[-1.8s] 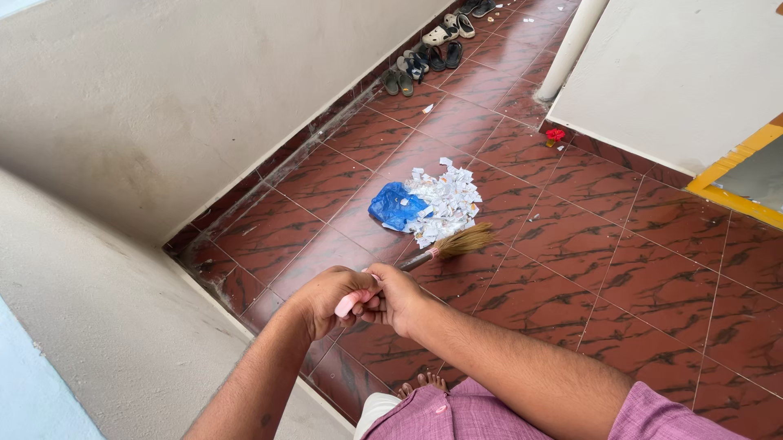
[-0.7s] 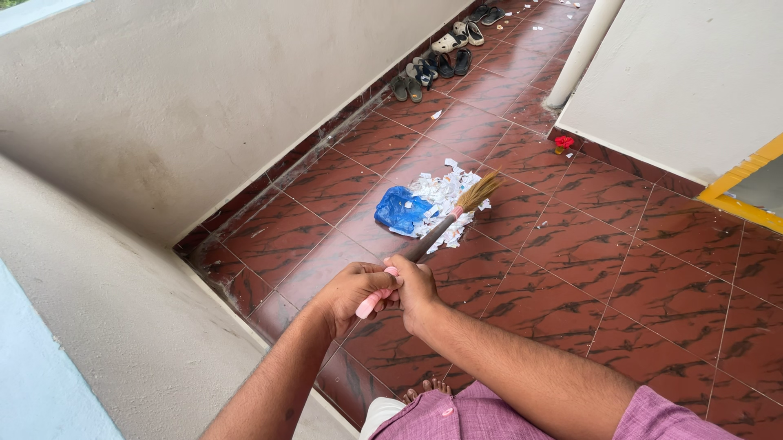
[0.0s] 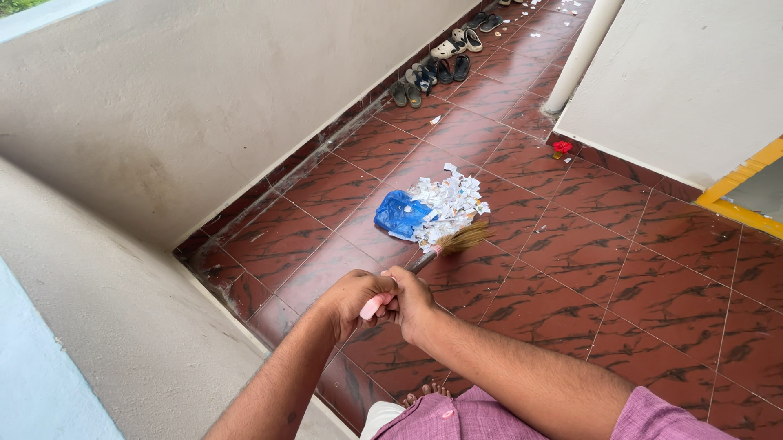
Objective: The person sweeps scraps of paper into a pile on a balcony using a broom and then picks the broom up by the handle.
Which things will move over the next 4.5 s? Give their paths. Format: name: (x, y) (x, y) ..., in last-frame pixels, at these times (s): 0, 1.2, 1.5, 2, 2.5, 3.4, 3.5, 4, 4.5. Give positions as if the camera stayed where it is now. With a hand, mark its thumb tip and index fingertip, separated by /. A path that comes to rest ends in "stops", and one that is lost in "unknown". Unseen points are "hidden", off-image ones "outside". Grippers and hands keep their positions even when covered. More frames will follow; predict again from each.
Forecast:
grass broom with pink-tipped handle: (423, 260) (467, 249) (474, 264) (445, 249) (441, 241) (354, 258) (338, 272) (319, 334) (309, 302)
left hand: (395, 286)/(392, 298) (408, 268)/(414, 274) (413, 275)/(418, 285) (421, 286)/(421, 286) (420, 295)/(422, 285) (383, 302)/(374, 257) (388, 308)/(381, 259) (377, 324)/(382, 303) (363, 302)/(346, 282)
right hand: (388, 272)/(382, 285) (428, 256)/(425, 262) (431, 267)/(431, 274) (422, 271)/(420, 277) (420, 274)/(418, 279) (394, 300)/(400, 308) (390, 309)/(398, 317) (383, 295)/(387, 313) (373, 285)/(374, 292)

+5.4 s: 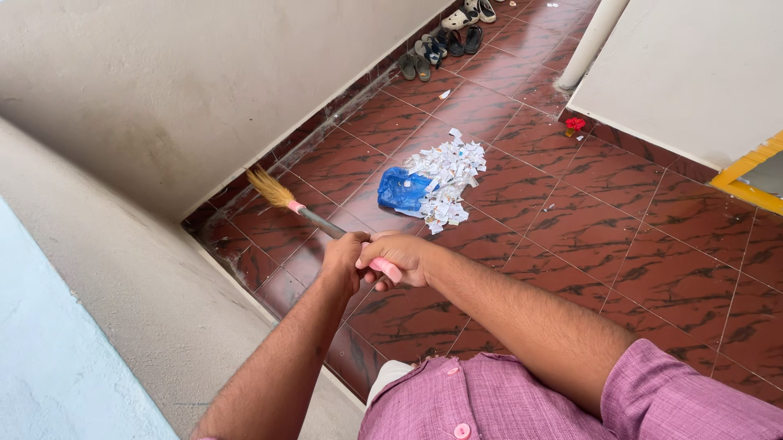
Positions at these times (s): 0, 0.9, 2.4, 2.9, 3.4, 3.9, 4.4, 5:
grass broom with pink-tipped handle: (319, 221) (307, 238) (317, 204) (318, 208) (342, 219) (349, 214) (363, 217) (371, 208)
left hand: (364, 233)/(370, 239) (342, 242)/(347, 249) (313, 230)/(323, 239) (340, 224)/(346, 237) (365, 236)/(371, 245) (374, 239)/(378, 244) (384, 241)/(391, 249) (395, 239)/(401, 236)
right hand: (359, 263)/(356, 257) (339, 267)/(337, 259) (315, 247)/(312, 238) (341, 254)/(328, 242) (360, 254)/(354, 247) (371, 259)/(362, 246) (380, 259)/(373, 251) (393, 254)/(381, 240)

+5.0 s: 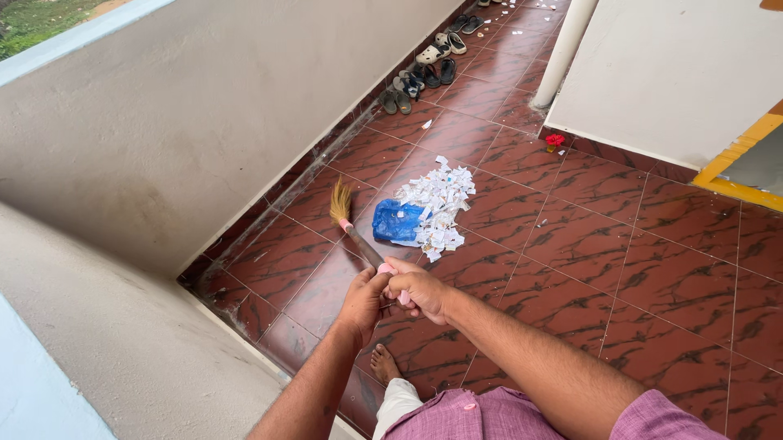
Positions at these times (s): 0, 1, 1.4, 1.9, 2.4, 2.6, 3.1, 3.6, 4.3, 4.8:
grass broom with pink-tipped handle: (363, 246) (375, 258) (368, 284) (386, 294) (423, 306) (432, 306) (451, 302) (470, 287) (505, 257) (491, 267)
pile of white paper scraps: (439, 203) (439, 203) (439, 203) (439, 203) (439, 203) (439, 203) (439, 203) (473, 232) (482, 238) (486, 233)
blue plastic bag: (396, 222) (396, 222) (396, 222) (396, 222) (396, 222) (396, 222) (396, 222) (433, 249) (459, 234) (471, 235)
left hand: (389, 274)/(395, 270) (386, 280)/(385, 269) (388, 309)/(377, 279) (418, 310)/(387, 282) (468, 325)/(433, 297) (488, 324)/(447, 295) (504, 326)/(465, 293) (525, 324)/(482, 282) (558, 309)/(519, 252) (569, 315)/(524, 266)
right hand: (389, 289)/(376, 276) (416, 287)/(393, 279) (422, 261)/(385, 277) (414, 297)/(417, 285) (470, 323)/(468, 303) (488, 325)/(485, 303) (501, 328)/(497, 306) (519, 332)/(513, 310) (554, 308)/(552, 291) (573, 315)/(566, 295)

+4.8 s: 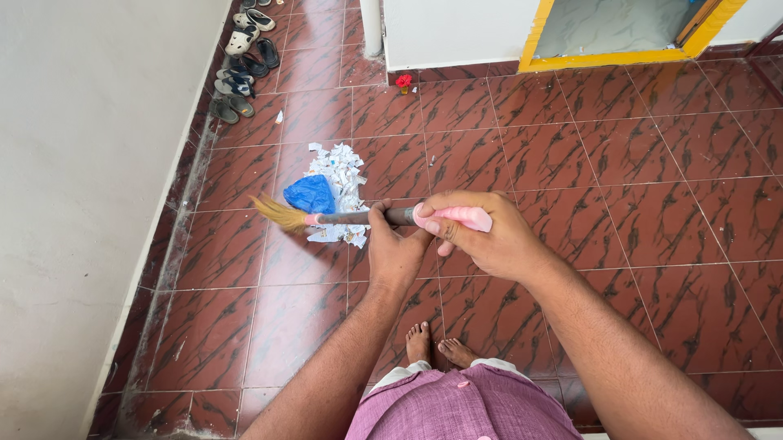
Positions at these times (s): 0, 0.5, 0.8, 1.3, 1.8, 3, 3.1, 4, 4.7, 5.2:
grass broom with pink-tipped handle: (352, 219) (372, 250) (371, 229) (354, 214) (336, 231) (392, 269) (387, 264) (321, 274) (318, 269) (315, 252)
pile of white paper scraps: (341, 188) (341, 195) (341, 195) (333, 198) (336, 198) (336, 198) (336, 198) (336, 198) (320, 198) (323, 193)
blue plastic bag: (310, 194) (310, 194) (310, 194) (301, 194) (295, 187) stops
left hand: (436, 225)/(387, 202) (435, 250)/(399, 232) (441, 238)/(399, 218) (383, 209)/(389, 216) (333, 255)/(340, 263) (362, 292)/(375, 293) (356, 287)/(374, 287) (238, 323)/(264, 309) (243, 304)/(261, 285) (277, 307)/(297, 288)
right hand: (429, 225)/(418, 211) (422, 259)/(413, 246) (428, 255)/(415, 238) (407, 266)/(402, 237) (389, 286)/(384, 278) (369, 280)/(368, 294) (363, 275)/(364, 289) (260, 306)/(265, 320) (263, 281)/(260, 304) (283, 280)/(280, 295)

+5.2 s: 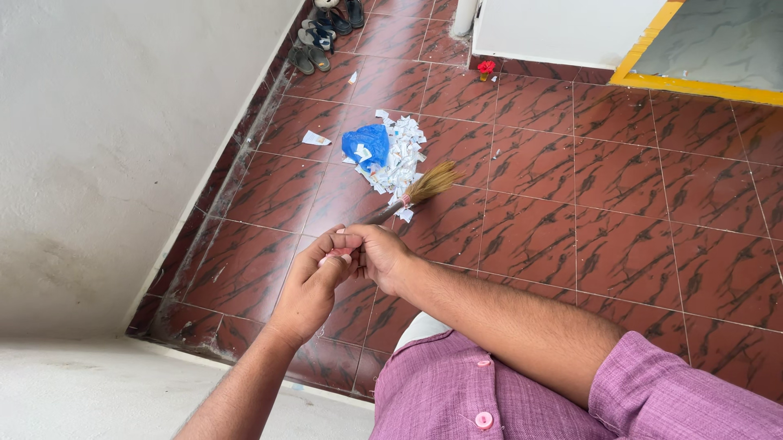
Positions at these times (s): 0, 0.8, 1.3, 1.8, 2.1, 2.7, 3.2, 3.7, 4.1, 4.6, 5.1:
grass broom with pink-tipped handle: (383, 214) (407, 182) (420, 194) (419, 202) (425, 198) (439, 210) (431, 205) (438, 210) (416, 211) (411, 178) (430, 161)
pile of white paper scraps: (399, 160) (411, 145) (408, 159) (404, 160) (403, 165) (406, 171) (406, 164) (410, 167) (404, 161) (397, 150) (399, 144)
left hand: (339, 255)/(360, 243) (381, 207)/(380, 179) (404, 199)/(428, 211) (427, 212)/(441, 223) (434, 222)/(440, 235) (438, 231)/(436, 246) (439, 238)/(439, 247) (437, 236)/(437, 247) (410, 238)/(420, 249) (410, 196)/(415, 205) (422, 152)/(439, 162)
right hand: (345, 232)/(340, 245) (392, 169)/(383, 180) (398, 196)/(397, 199) (420, 225)/(421, 223) (430, 235)/(429, 236) (430, 247)/(431, 245) (434, 250)/(434, 248) (428, 248)/(427, 246) (403, 252)/(404, 249) (397, 207)/(398, 204) (411, 162)/(412, 161)

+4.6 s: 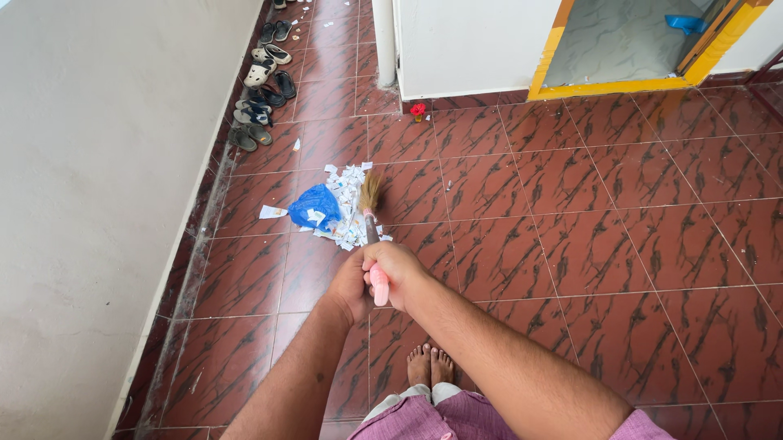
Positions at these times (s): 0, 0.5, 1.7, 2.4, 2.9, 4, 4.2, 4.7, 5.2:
grass broom with pink-tipped handle: (372, 232) (384, 211) (376, 248) (373, 244) (369, 268) (341, 289) (337, 276) (330, 261) (341, 296)
pile of white paper scraps: (349, 208) (348, 202) (348, 216) (356, 222) (360, 221) stops
left hand: (375, 248)/(383, 256) (374, 205)/(393, 210) (371, 265)/(389, 270) (366, 283)/(368, 275) (354, 280)/(351, 270) (325, 278)/(316, 268) (317, 279)/(306, 269) (312, 286)/(300, 275) (321, 294)/(309, 284)
right hand: (367, 263)/(367, 260) (368, 217)/(368, 216) (371, 281)/(369, 281) (323, 269)/(323, 267) (309, 288)/(309, 297) (269, 295)/(267, 309) (275, 298)/(274, 310) (247, 308)/(254, 321) (250, 301)/(260, 321)

